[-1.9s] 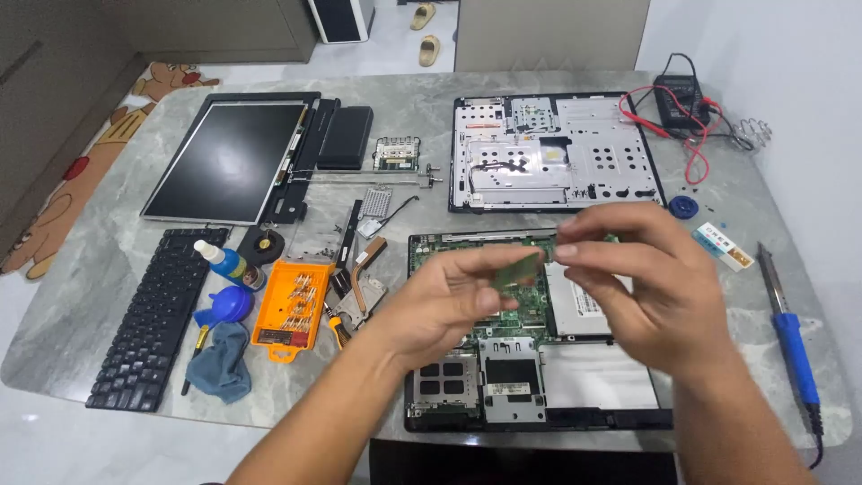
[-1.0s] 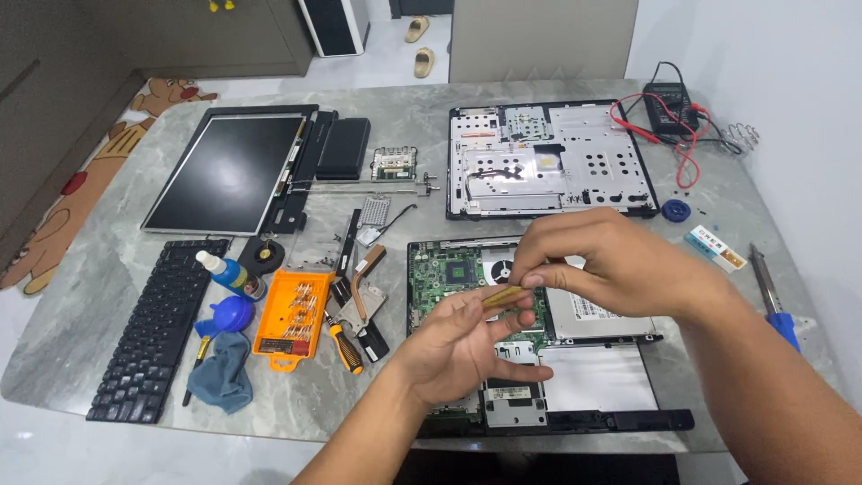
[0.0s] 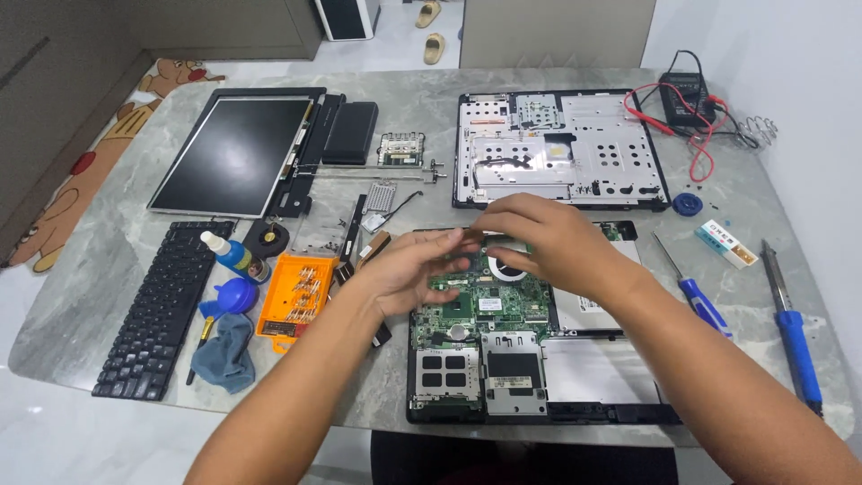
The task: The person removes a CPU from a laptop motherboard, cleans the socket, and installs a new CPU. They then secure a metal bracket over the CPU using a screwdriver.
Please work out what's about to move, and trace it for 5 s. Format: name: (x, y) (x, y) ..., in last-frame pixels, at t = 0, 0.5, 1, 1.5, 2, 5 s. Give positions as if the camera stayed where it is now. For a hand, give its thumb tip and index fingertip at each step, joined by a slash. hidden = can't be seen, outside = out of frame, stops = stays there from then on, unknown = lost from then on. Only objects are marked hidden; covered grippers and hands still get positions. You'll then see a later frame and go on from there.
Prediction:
small green CPU chip with gold pins: (473, 237) (478, 247) (472, 242) (463, 237) (456, 245) (419, 242)
left hand: (460, 231)/(477, 240) (464, 235)/(477, 261) (464, 227)/(468, 251) (455, 223)/(460, 243) (445, 240)/(460, 237) (421, 257)/(418, 227)
right hand: (492, 248)/(476, 224) (496, 255)/(479, 234) (487, 257)/(471, 228) (479, 248)/(461, 225) (474, 246)/(451, 223) (682, 340)/(700, 323)

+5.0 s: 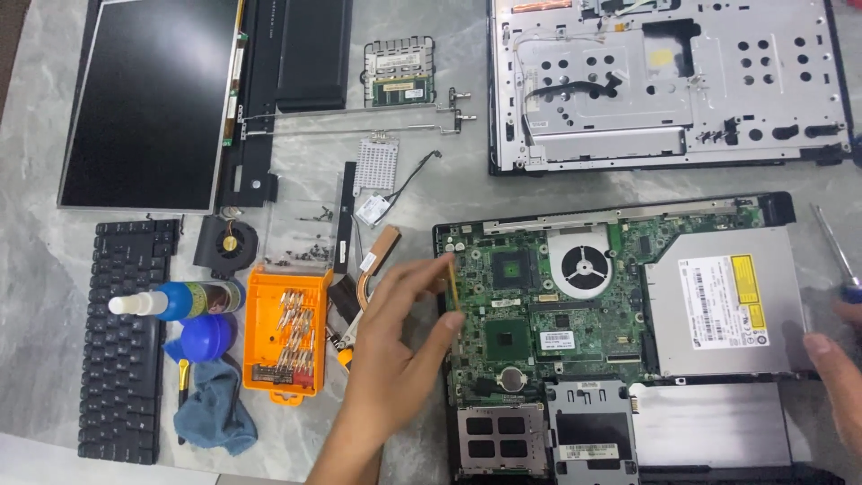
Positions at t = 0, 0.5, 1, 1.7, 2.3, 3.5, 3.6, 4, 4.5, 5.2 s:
small green CPU chip with gold pins: (453, 284) (472, 278) (483, 282) (530, 368) (548, 417) (502, 275) (497, 279) (486, 279) (515, 310) (553, 350)
left hand: (458, 314)/(449, 256) (478, 299)/(472, 238) (499, 300)/(473, 244) (540, 424)/(479, 264) (540, 480)/(524, 309) (511, 307)/(501, 250) (503, 309)/(494, 257) (490, 293)/(480, 270) (491, 298)/(527, 293) (543, 367)/(567, 324)
right hand: (805, 335)/(834, 309) (819, 339)/(850, 308) (824, 350)/(858, 320) (595, 420)/(615, 326) (569, 426)/(560, 372) (711, 342)/(730, 289) (728, 342)/(749, 290) (697, 338)/(711, 290) (611, 376)/(608, 312) (564, 381)/(576, 333)

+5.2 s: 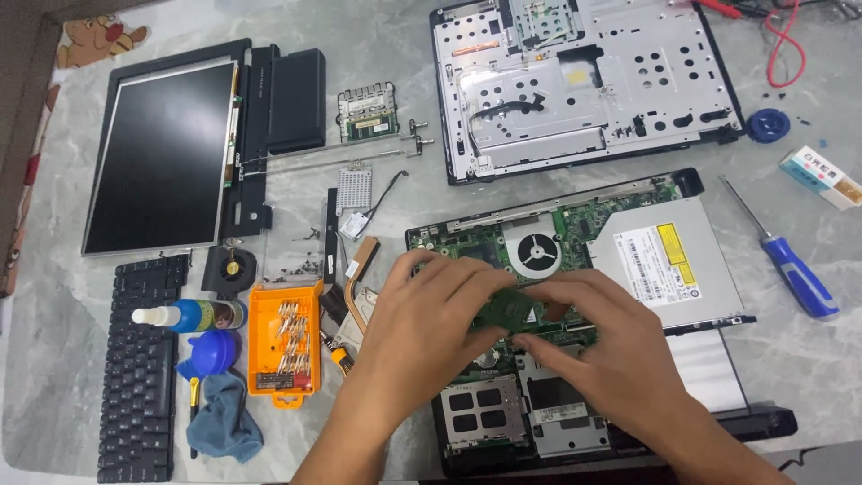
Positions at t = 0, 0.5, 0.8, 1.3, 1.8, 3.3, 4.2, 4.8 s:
small green CPU chip with gold pins: (506, 311) (538, 315) (538, 332) (544, 346) (571, 320) (477, 258) (476, 252) (473, 242)
left hand: (501, 327)/(509, 283) (549, 355)/(505, 315) (549, 377)/(514, 333) (547, 381)/(522, 358) (448, 375)/(440, 314) (468, 255)/(460, 253) (465, 255)/(462, 253) (460, 236)/(455, 248)
right hand: (522, 340)/(526, 297) (534, 356)/(562, 308) (534, 367)/(566, 320) (537, 383)/(576, 334) (616, 350)/(546, 336) (497, 253)/(522, 264) (491, 245)/(491, 253) (489, 238)/(484, 250)

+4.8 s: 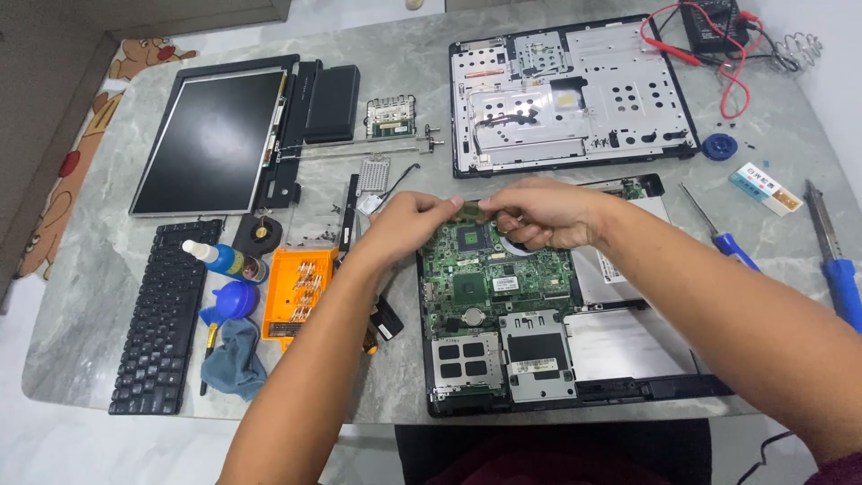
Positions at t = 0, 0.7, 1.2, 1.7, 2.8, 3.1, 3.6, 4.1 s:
small green CPU chip with gold pins: (470, 213) (469, 208) (468, 207) (478, 211) (513, 278) (529, 292) stops
left hand: (460, 205)/(455, 222) (459, 205)/(456, 221) (466, 203)/(462, 216) (469, 236)/(456, 199) (524, 322)/(497, 240) (540, 333)/(509, 254) (549, 336)/(516, 258) (549, 332)/(520, 260)
right hand: (484, 206)/(479, 221) (481, 196)/(477, 213) (477, 192)/(473, 206) (491, 195)/(488, 204) (539, 307)/(554, 223) (550, 323)/(563, 247) (550, 318)/(571, 247) (553, 315)/(572, 249)

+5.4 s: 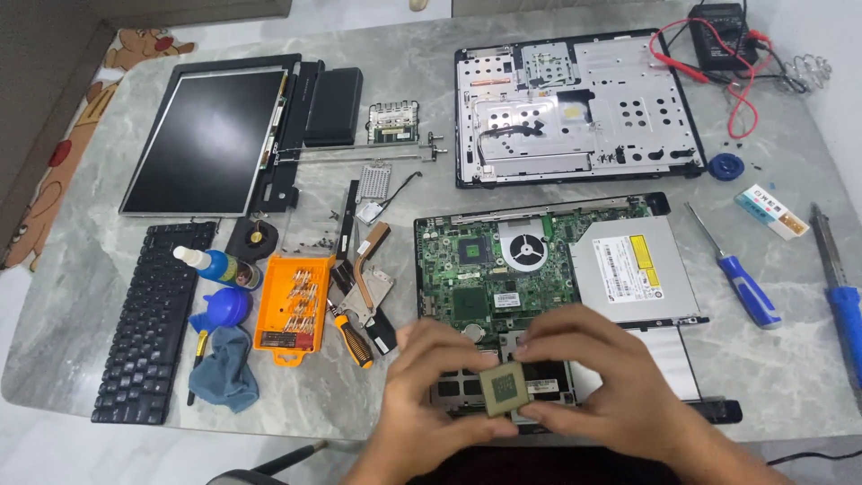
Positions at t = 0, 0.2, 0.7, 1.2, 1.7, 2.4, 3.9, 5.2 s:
small green CPU chip with gold pins: (504, 388) (497, 404) (484, 382) (488, 336) (486, 332) (486, 339) (499, 349) (513, 358)
left hand: (516, 430)/(492, 361) (464, 421)/(482, 351) (469, 390)/(484, 351) (498, 350)/(479, 314) (507, 351)/(477, 307) (480, 368)/(471, 318) (499, 380)/(477, 334) (497, 352)/(510, 324)
right hand: (523, 409)/(518, 356) (519, 416)/(506, 369) (503, 399)/(495, 347) (504, 369)/(513, 325) (499, 349)/(506, 325) (503, 362)/(501, 319) (516, 371)/(508, 318) (522, 339)/(506, 348)

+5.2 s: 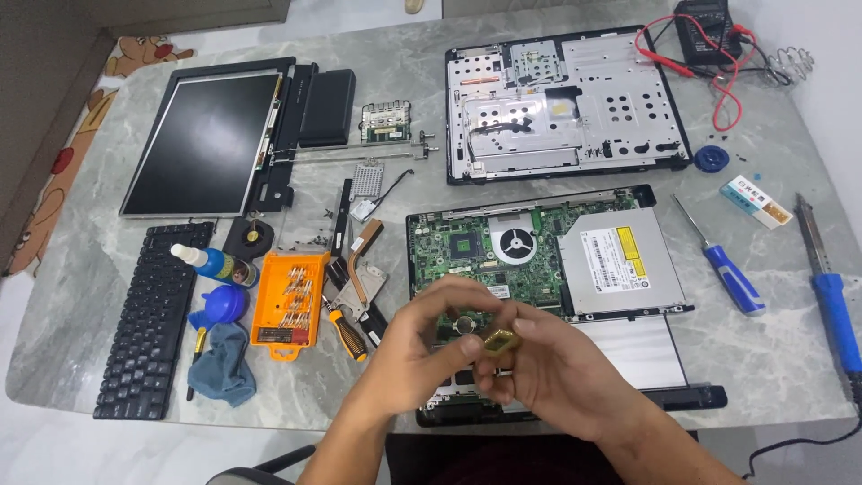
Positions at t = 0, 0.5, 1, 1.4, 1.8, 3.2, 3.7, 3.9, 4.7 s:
small green CPU chip with gold pins: (501, 342) (479, 317) (497, 287) (490, 315) (493, 367) (490, 328) (479, 336) (476, 338) (458, 245)
left hand: (484, 335)/(496, 308) (452, 310)/(457, 290) (416, 317)/(421, 299) (444, 323)/(443, 282) (474, 351)/(502, 292) (500, 338)/(483, 296) (489, 359)/(444, 292) (488, 359)/(445, 297) (441, 264)/(444, 212)
right hand: (510, 324)/(495, 334) (496, 316)/(484, 309) (515, 282)/(495, 284) (504, 339)/(490, 287) (512, 371)/(470, 332) (501, 330)/(493, 315) (496, 360)/(483, 329) (493, 357)/(481, 331) (478, 256)/(467, 224)

